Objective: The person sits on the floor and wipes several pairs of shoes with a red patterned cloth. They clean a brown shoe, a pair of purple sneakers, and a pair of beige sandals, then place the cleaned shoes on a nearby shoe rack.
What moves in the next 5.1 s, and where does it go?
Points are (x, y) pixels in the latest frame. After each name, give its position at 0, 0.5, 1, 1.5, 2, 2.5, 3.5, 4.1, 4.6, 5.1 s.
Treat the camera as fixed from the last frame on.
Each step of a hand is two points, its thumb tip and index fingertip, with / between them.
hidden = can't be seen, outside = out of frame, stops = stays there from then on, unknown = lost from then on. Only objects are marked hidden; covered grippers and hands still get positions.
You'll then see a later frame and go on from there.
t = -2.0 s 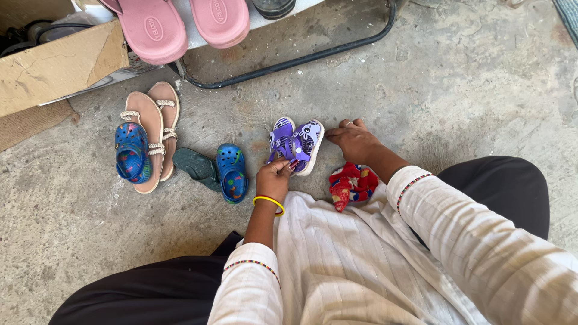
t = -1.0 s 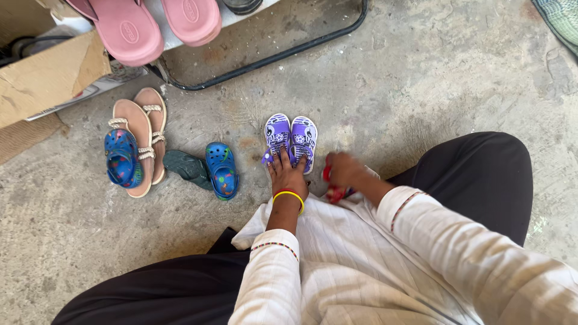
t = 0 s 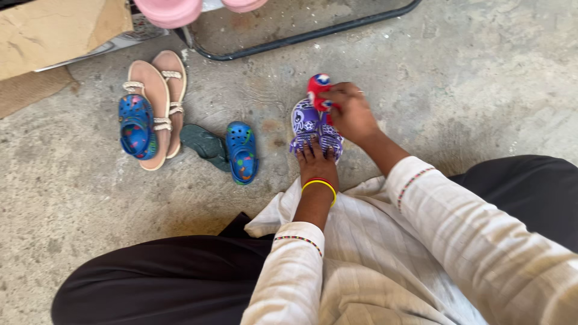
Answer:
red patterned cloth: (321, 93) (306, 122) (302, 130) (357, 151) (335, 152) (349, 156) (355, 174) (361, 169) (372, 152) (359, 142)
purple child's sandal (left foot): (304, 125) (303, 124) (305, 120) (304, 124) (303, 124) (304, 122) (309, 109) (303, 134) (299, 150) (313, 147)
purple child's sandal (right foot): (331, 135) (334, 144) (335, 147) (332, 130) (331, 126) (332, 125) (338, 135) (332, 137) (311, 120) (319, 115)
left hand: (329, 160)/(327, 145) (332, 162)/(329, 146) (331, 162)/(328, 143) (329, 162)/(329, 146) (327, 164)/(326, 145) (327, 160)/(327, 145) (336, 134)/(337, 108) (335, 126)/(322, 111) (298, 115)/(286, 119) (299, 143)/(289, 107)
right hand: (333, 110)/(321, 95) (329, 132)/(311, 133) (321, 140)/(303, 135) (360, 144)/(349, 141) (350, 147)/(333, 143) (359, 164)/(345, 152) (357, 189)/(344, 174) (365, 179)/(351, 166) (373, 159)/(367, 142) (363, 155)/(356, 137)

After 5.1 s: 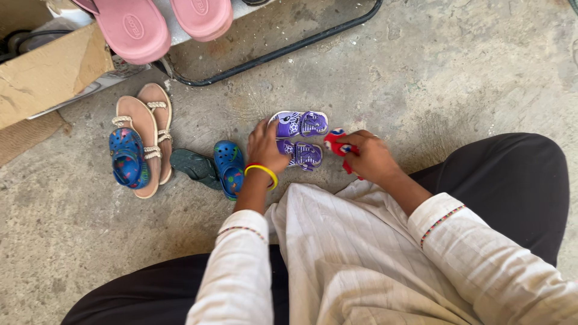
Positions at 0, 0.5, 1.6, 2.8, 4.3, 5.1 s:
red patterned cloth: (339, 145) (318, 154) (342, 133) (333, 142) (366, 140) (366, 140)
purple child's sandal (left foot): (300, 154) (297, 153) (306, 153) (303, 151) (289, 147) (279, 147)
left hand: (286, 153)/(272, 120) (286, 160)/(291, 116) (289, 165)/(293, 114) (287, 153)/(292, 109) (299, 168)/(278, 136) (287, 164)/(283, 166)
right hand: (347, 157)/(338, 140) (311, 168)/(305, 158) (343, 157)/(328, 144) (329, 166)/(320, 161) (309, 160)/(313, 138) (313, 143)/(313, 135)

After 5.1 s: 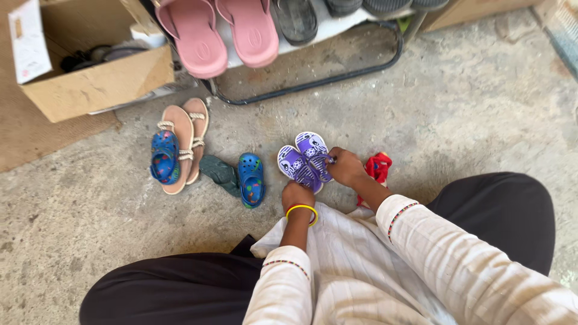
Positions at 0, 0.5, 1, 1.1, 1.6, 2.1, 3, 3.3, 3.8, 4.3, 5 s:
purple child's sandal (left foot): (298, 168) (268, 73) outside outside (314, 19) outside outside outside outside outside outside
purple child's sandal (right foot): (315, 154) (309, 56) outside outside (392, 10) outside outside outside outside outside outside
left hand: (303, 183)/(299, 185) (271, 105)/(265, 105) (248, 1)/outside (241, 18)/outside (310, 79)/(282, 38) outside outside outside outside outside outside
right hand: (328, 166)/(329, 160) (317, 91)/(323, 77) outside outside (363, 71)/(379, 49) outside outside outside outside outside outside

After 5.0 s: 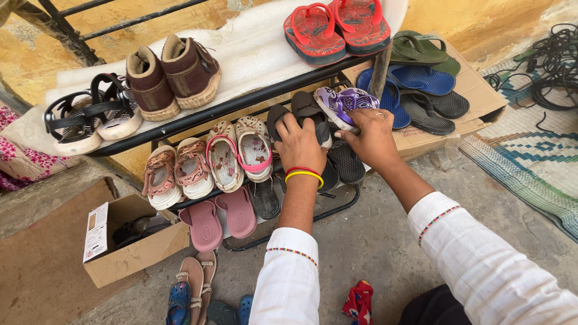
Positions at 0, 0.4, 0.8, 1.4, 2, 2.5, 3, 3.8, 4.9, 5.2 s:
purple child's sandal (left foot): (332, 107) (332, 108) (332, 99) (339, 100) (334, 104) (335, 112) (335, 112) (335, 112) (344, 103) (350, 103)
purple child's sandal (right foot): (359, 102) (356, 102) (360, 102) (371, 106) (366, 104) (364, 112) (364, 112) (364, 112) (375, 104) (382, 102)
dark grey child's shoe (left foot): (280, 122) (280, 122) (281, 121) (281, 119) (281, 118) (278, 123) (288, 129) (292, 123) (288, 119) (291, 123)
left hand: (324, 150)/(309, 127) (326, 148)/(307, 123) (324, 148)/(307, 123) (324, 150)/(307, 122) (325, 156)/(306, 109) (310, 162)/(290, 124) (216, 188)/(191, 175) (281, 158)/(263, 130) (333, 140)/(328, 112) (340, 147)/(326, 106)
right hand: (338, 136)/(348, 117) (339, 138)/(344, 121) (346, 129)/(343, 121) (351, 128)/(350, 119) (339, 136)/(345, 117) (315, 152)/(304, 129) (244, 189)/(241, 158) (294, 141)/(318, 111) (356, 127)/(349, 116) (352, 143)/(359, 105)

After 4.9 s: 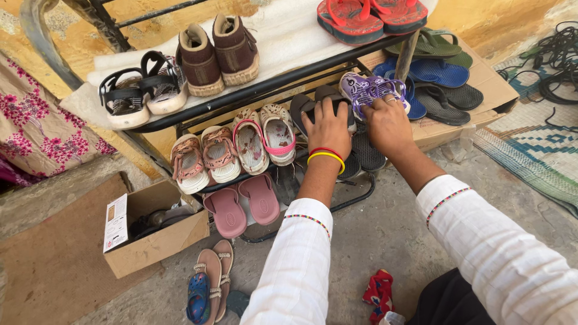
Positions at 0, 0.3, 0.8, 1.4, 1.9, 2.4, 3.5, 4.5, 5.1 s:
red patterned cloth: (379, 292) (379, 292) (379, 292) (342, 289) outside (295, 318) (275, 292) (264, 304) (346, 277)
blue child's clog (left foot): (198, 297) (198, 297) (198, 297) (198, 297) (180, 286) (231, 267) (280, 277) stops
blue child's clog (right foot): (264, 306) (264, 306) (264, 306) (264, 306) (257, 303) (279, 292) (302, 269) stops
beige braided sandal (right foot): (210, 283) (210, 283) (210, 283) (210, 283) (210, 283) (210, 283) (198, 275) (202, 267) (247, 255)
beige braided sandal (left foot): (225, 273) (225, 273) (225, 273) (225, 273) (225, 273) (225, 273) (214, 265) (215, 264) (271, 256)
small dark green flip-flop: (238, 302) (238, 302) (238, 302) (238, 302) (238, 302) (238, 302) (249, 293) (257, 293) (257, 293)
left hand: (347, 131)/(342, 103) (355, 136)/(342, 95) (323, 235)/(322, 205) outside/(240, 306) (189, 320)/(183, 305) (233, 298)/(229, 291) (207, 295)/(195, 308) (215, 293)/(195, 302) (262, 280)/(256, 273)
right hand: (369, 117)/(362, 107) (366, 132)/(373, 94) (331, 230)/(328, 199) (347, 301)/(343, 283) outside/(267, 323) outside/(285, 313) (266, 323)/(249, 304) outside/(257, 312) (353, 268)/(356, 261)

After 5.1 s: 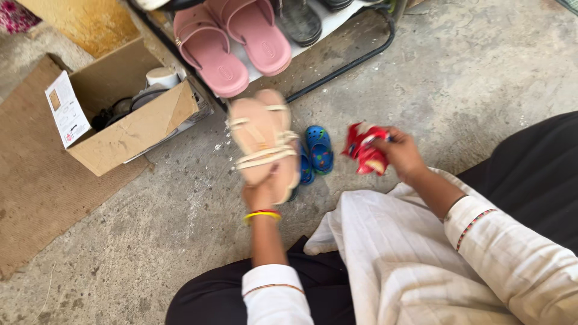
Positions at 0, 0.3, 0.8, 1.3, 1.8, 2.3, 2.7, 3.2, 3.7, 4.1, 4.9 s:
red patterned cloth: (367, 149) (397, 154) (407, 171) (425, 161) (419, 155) (420, 139) (400, 178) (413, 62) (439, 60) (464, 31) (402, 169)
beige braided sandal (right foot): (254, 146) (346, 144) (385, 139) (405, 143) (396, 135) (393, 140) stops
beige braided sandal (left foot): (282, 143) (367, 146) (369, 162) (380, 139) (362, 142) (356, 148) (356, 148) (356, 148) (356, 148) (356, 148) (354, 144)
left hand: (276, 168)/(266, 164) (351, 164)/(343, 165) (368, 163)/(367, 167) (390, 176)/(364, 149) (364, 172)/(350, 160) (323, 183)/(322, 180) (296, 192)/(294, 189) (215, 204)/(201, 201) (271, 183)/(267, 183) (311, 196)/(304, 184) (383, 187)/(385, 158)
right hand: (372, 141)/(373, 135) (399, 148)/(400, 136) (395, 164)/(394, 159) (419, 158)/(426, 156) (407, 155)/(413, 151) (417, 135)/(426, 129) (400, 176)/(389, 157) (384, 106)/(397, 78) (400, 110)/(414, 83) (432, 90)/(447, 61) (414, 156)/(405, 152)

